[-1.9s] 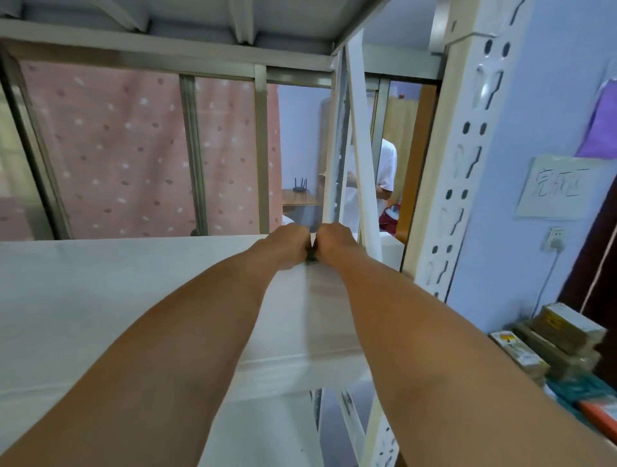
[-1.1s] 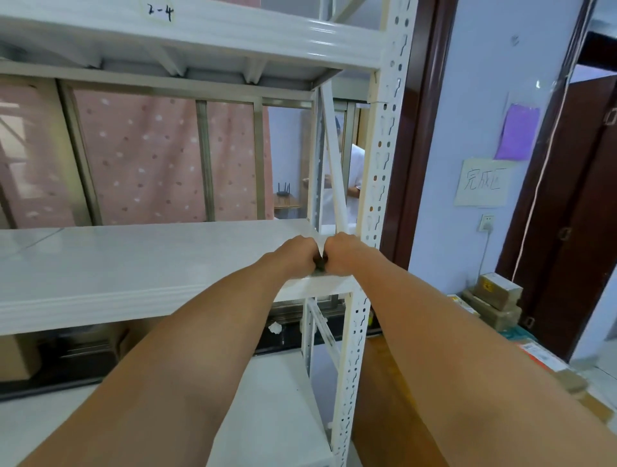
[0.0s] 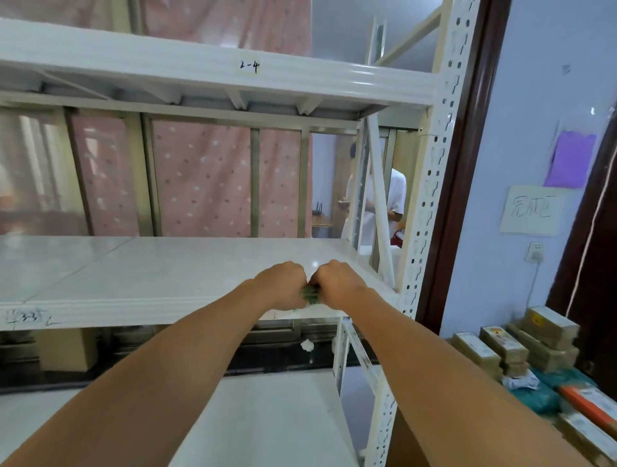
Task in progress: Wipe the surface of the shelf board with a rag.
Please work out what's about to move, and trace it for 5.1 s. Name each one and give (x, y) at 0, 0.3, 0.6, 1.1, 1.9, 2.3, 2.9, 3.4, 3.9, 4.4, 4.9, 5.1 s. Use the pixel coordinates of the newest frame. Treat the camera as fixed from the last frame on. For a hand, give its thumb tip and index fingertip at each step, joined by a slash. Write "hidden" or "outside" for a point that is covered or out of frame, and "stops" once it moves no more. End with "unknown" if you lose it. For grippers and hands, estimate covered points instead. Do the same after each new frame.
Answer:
green rag: (309, 292) (314, 294) (309, 290) (295, 262) (277, 235) (256, 241) (233, 271) (183, 294) (189, 276) (204, 247) (194, 236) (178, 236)
left hand: (304, 302)/(294, 296) (294, 293)/(298, 290) (295, 286)/(294, 287) (286, 260)/(284, 259) (272, 235)/(269, 235) (253, 242)/(249, 241) (222, 272)/(217, 272) (168, 295)/(166, 295) (174, 274)/(168, 276) (201, 247)/(194, 247) (188, 236)/(183, 235) (174, 236)/(168, 238)
right hand: (319, 288)/(313, 289) (321, 299)/(314, 297) (318, 285)/(310, 286) (298, 260)/(295, 260) (275, 235)/(278, 237) (256, 241)/(258, 241) (238, 269)/(239, 269) (193, 289)/(188, 291) (196, 269)/(199, 271) (204, 245)/(207, 245) (194, 233)/(199, 234) (178, 231)/(184, 232)

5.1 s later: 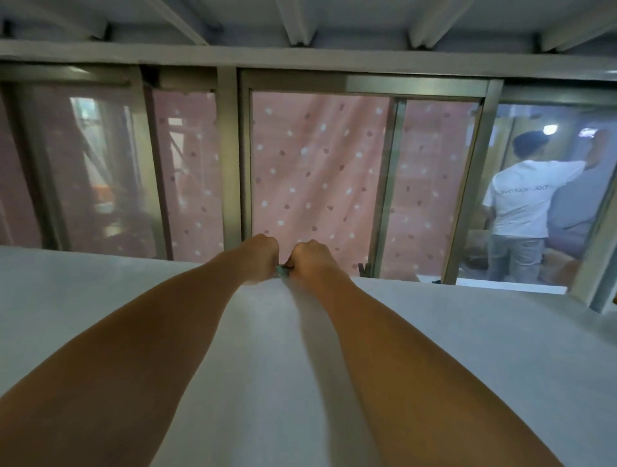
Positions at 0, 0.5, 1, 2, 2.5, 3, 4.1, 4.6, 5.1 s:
green rag: (282, 272) (267, 290) (158, 389) (89, 402) (173, 293) (208, 259) (93, 299) outside outside
left hand: (278, 271)/(267, 273) (253, 287)/(251, 289) (143, 385)/(141, 386) (57, 404)/(65, 404) (163, 292)/(165, 288) (199, 255)/(200, 255) (80, 297)/(86, 298) outside outside
right hand: (284, 266)/(291, 265) (268, 288)/(273, 283) (157, 391)/(174, 380) (98, 397)/(109, 393) (177, 288)/(180, 280) (211, 256)/(216, 257) (91, 299)/(111, 287) outside outside

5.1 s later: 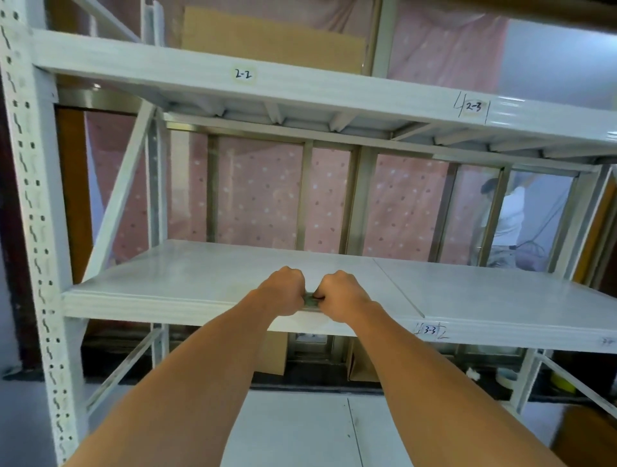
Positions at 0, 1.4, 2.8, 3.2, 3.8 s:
green rag: (310, 299) (277, 247) (181, 292) (182, 273) (212, 243)
left hand: (297, 297)/(296, 301) (270, 246)/(269, 249) (171, 288)/(165, 292) (172, 270)/(163, 269) (203, 241)/(200, 243)
right hand: (325, 297)/(320, 301) (283, 245)/(281, 245) (193, 287)/(191, 290) (194, 269)/(195, 270) (217, 242)/(218, 244)

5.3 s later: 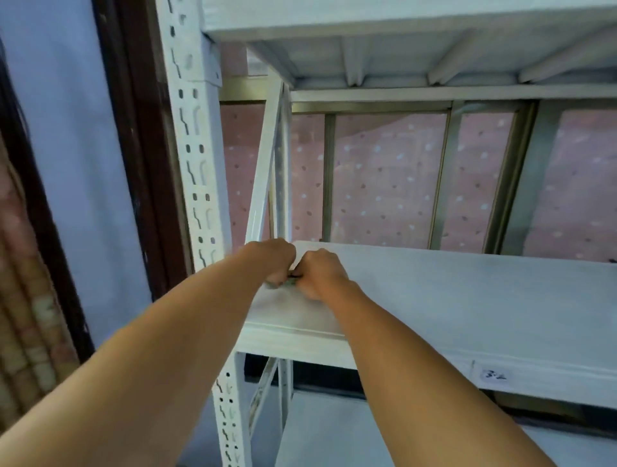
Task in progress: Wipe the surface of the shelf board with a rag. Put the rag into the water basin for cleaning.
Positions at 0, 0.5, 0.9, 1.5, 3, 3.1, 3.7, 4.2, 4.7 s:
green rag: (290, 280) (268, 325) (308, 322) outside outside outside outside outside hidden
left hand: (267, 278)/(272, 276) (247, 314)/(244, 316) (310, 315)/(311, 309) outside/(579, 283) outside outside outside outside unknown
right hand: (300, 274)/(296, 272) (285, 320)/(286, 319) (344, 327)/(331, 316) outside/(616, 295) outside outside outside outside unknown

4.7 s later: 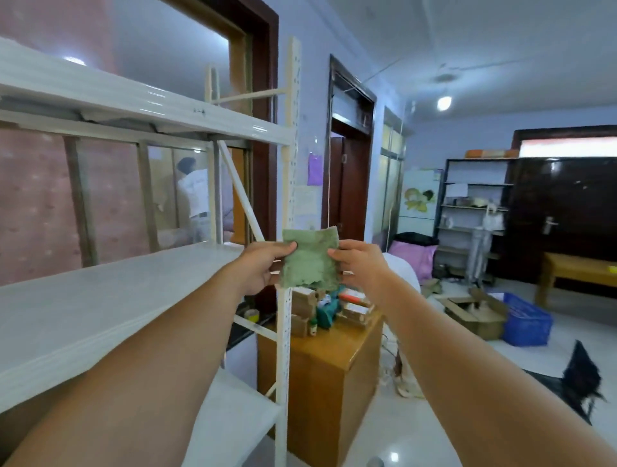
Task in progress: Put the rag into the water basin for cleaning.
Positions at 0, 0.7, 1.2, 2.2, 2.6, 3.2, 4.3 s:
green rag: (310, 258) (446, 295) (418, 287) (391, 452) outside outside outside
left hand: (294, 247)/(294, 250) (440, 284)/(438, 283) (413, 279)/(414, 279) (387, 452)/(390, 451) outside outside outside
right hand: (324, 255)/(323, 249) (462, 295)/(461, 292) (428, 288)/(427, 285) (396, 452)/(392, 448) outside outside outside

